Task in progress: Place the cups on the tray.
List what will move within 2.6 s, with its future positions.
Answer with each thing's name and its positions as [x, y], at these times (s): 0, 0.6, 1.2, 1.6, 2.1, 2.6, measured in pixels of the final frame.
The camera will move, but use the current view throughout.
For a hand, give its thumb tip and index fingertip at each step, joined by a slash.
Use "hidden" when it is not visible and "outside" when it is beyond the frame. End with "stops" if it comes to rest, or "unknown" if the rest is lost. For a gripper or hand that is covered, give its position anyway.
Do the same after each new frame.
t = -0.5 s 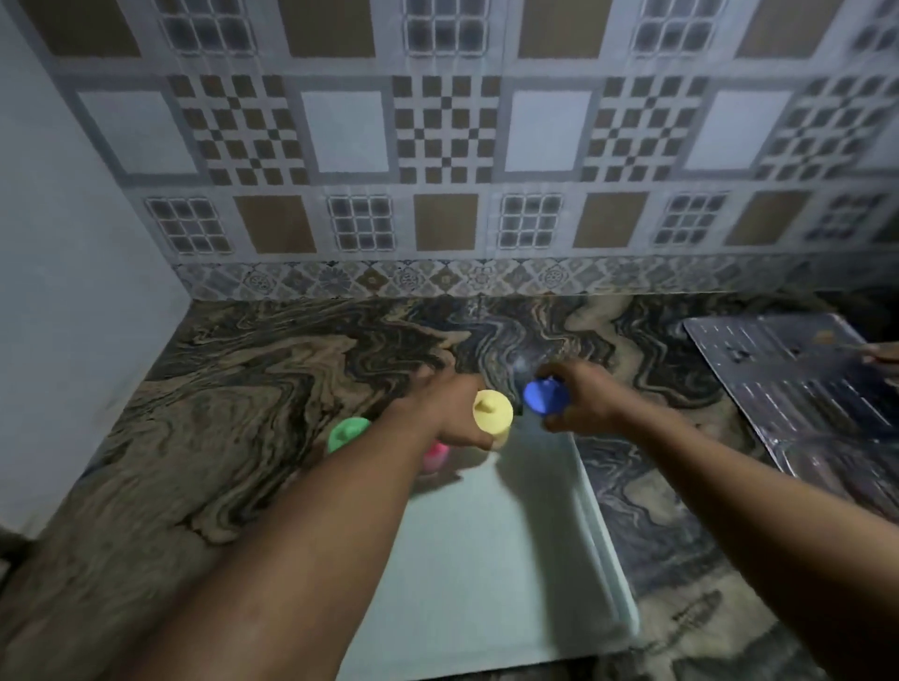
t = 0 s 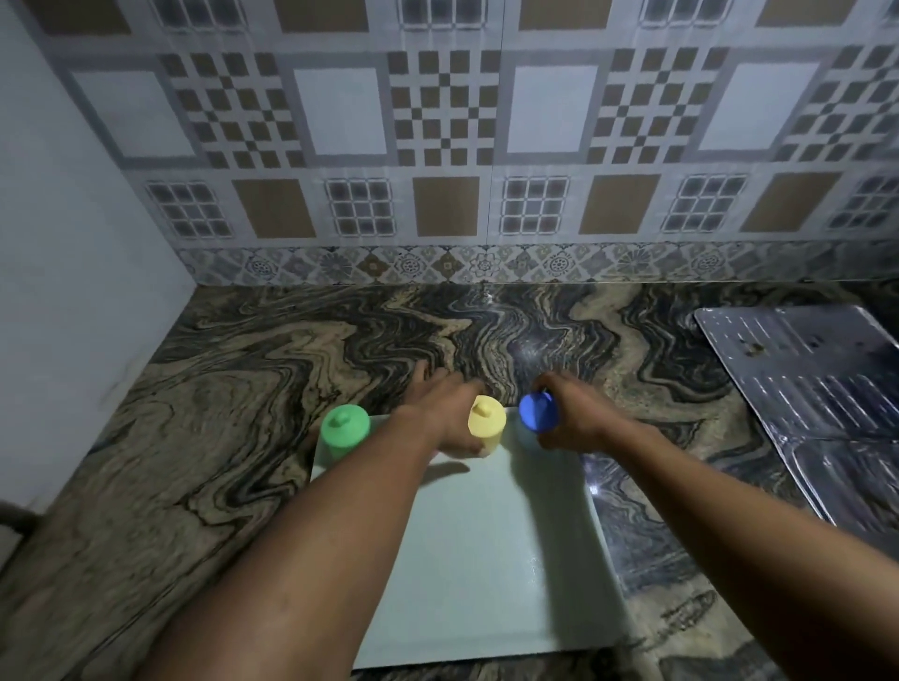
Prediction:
yellow lidded cup: [486, 423] [427, 309] stops
blue lidded cup: [537, 418] [480, 309] stops
pale green plastic tray: [464, 527] [464, 527] [445, 508] [400, 426] [393, 353] [394, 340]
left hand: [482, 449]/[475, 395] [451, 552]/[429, 483] [415, 642]/[396, 546] [369, 524]/[356, 452] [359, 423]/[352, 370] [358, 403]/[354, 353]
right hand: [541, 446]/[536, 394] [505, 533]/[502, 483] [462, 649]/[464, 559] [403, 520]/[412, 463] [379, 413]/[399, 377] [385, 398]/[395, 359]

